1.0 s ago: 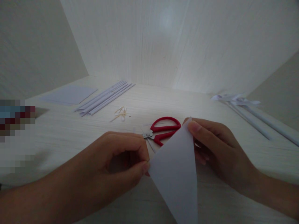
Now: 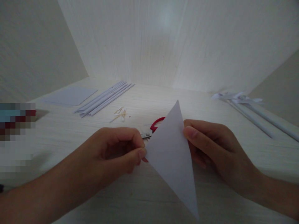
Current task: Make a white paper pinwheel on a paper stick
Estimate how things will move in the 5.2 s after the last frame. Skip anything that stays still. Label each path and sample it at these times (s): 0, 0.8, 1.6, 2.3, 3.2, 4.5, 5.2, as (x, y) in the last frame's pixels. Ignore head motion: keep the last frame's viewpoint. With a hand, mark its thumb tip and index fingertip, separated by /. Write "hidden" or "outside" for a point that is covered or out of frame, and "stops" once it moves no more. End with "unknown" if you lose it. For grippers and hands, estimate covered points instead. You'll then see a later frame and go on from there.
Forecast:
white square paper sheet: (172, 156) (169, 141) (167, 135) (166, 132) (163, 129) (160, 126) (155, 124)
left hand: (149, 154)/(135, 168) (149, 142)/(135, 160) (146, 141)/(137, 156) (146, 136)/(139, 149) (143, 135)/(134, 149) (143, 136)/(136, 149) (151, 146)/(147, 157)
right hand: (177, 127)/(195, 155) (177, 134)/(192, 162) (176, 131)/(187, 158) (179, 136)/(200, 163) (179, 135)/(192, 162) (182, 132)/(200, 165) (184, 119)/(201, 150)

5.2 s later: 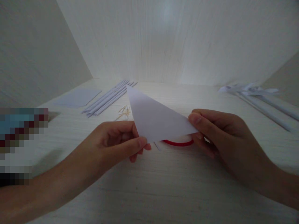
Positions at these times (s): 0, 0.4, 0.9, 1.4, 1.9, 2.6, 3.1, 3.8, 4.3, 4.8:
white square paper sheet: (156, 119) (155, 116) (155, 127) (151, 119) (158, 138) (162, 144) (163, 145) (168, 167) (167, 168) (165, 164)
left hand: (153, 142)/(149, 152) (150, 136)/(142, 148) (157, 149)/(161, 152) (151, 138)/(149, 148) (156, 150)/(156, 161) (157, 145)/(150, 166) (159, 148)/(154, 168) (160, 169)/(182, 176) (159, 160)/(165, 175) (158, 152)/(147, 170)
right hand: (185, 113)/(204, 144) (191, 112)/(208, 144) (184, 115)/(197, 140) (185, 117)/(201, 147) (176, 132)/(199, 156) (176, 135)/(201, 159) (175, 143)/(200, 164) (171, 144)/(191, 163) (172, 134)/(187, 156) (179, 137)/(204, 162)

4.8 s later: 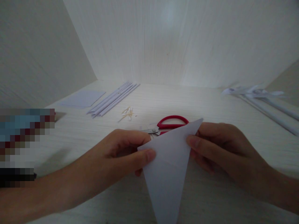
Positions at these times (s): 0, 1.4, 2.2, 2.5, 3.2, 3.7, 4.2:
white square paper sheet: (168, 166) (168, 146) (164, 141) (162, 134) (155, 163) (152, 149) (152, 143)
left hand: (161, 154)/(151, 171) (160, 145)/(159, 163) (161, 155)/(153, 168) (158, 143)/(149, 158) (160, 148)/(159, 152) (156, 139)/(150, 145) (151, 132)/(150, 129)
right hand: (182, 140)/(207, 165) (178, 147)/(198, 169) (175, 135)/(186, 156) (174, 133)/(185, 152) (174, 160)/(188, 179) (172, 139)/(175, 146) (171, 138)/(175, 141)

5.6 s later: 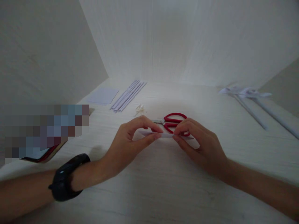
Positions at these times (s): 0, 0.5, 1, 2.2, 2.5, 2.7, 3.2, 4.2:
white square paper sheet: (165, 135) (161, 129) (162, 132) (152, 120) (152, 119) (154, 120) (159, 117) (148, 112)
left hand: (161, 134)/(161, 135) (155, 126)/(156, 125) unknown
right hand: (176, 134)/(177, 137) (173, 133)/(173, 131) (175, 137)/(172, 138) (157, 116)/(155, 116) (154, 117)/(155, 115) (156, 118)/(159, 117) (163, 115)/(167, 114) (152, 117)/(153, 109)

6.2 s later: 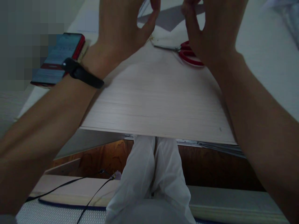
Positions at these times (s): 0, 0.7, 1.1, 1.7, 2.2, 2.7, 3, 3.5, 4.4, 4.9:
white square paper sheet: (169, 17) (170, 13) (173, 11) (174, 1) (169, 9) (166, 13) (167, 12) (170, 2) (161, 6) (159, 6)
right hand: (181, 9)/outside (188, 2)/(186, 16) (184, 8)/(189, 15) (188, 4)/(192, 7) (185, 6)/(185, 12) (183, 5)/outside (182, 8)/(184, 9) (179, 14)/(182, 17) (187, 2)/(178, 11) (191, 15)/(177, 17)

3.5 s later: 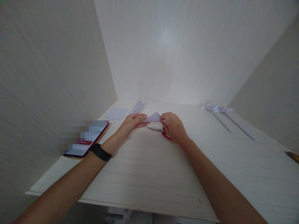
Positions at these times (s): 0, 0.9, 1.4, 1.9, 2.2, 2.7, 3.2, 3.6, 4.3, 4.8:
white square paper sheet: (154, 118) (150, 121) (149, 120) (150, 119) (151, 117) (153, 116) (153, 117) (151, 119) (150, 122) (151, 124)
left hand: (149, 116)/(148, 117) (151, 125)/(152, 122) (150, 121)/(151, 118) (147, 115)/(149, 113) (147, 115)/(150, 112) (144, 115)/(149, 111) (144, 115)/(148, 113) (143, 113)/(148, 114) (151, 121)/(153, 120) (153, 124)/(152, 121)
right hand: (158, 121)/(160, 121) (160, 122)/(157, 123) (163, 124)/(157, 124) (158, 123)/(158, 121) (158, 122)/(161, 116) (160, 118)/(167, 110) (161, 117)/(164, 116) (162, 116)/(162, 118) (160, 117)/(160, 118) (158, 119)/(158, 120)

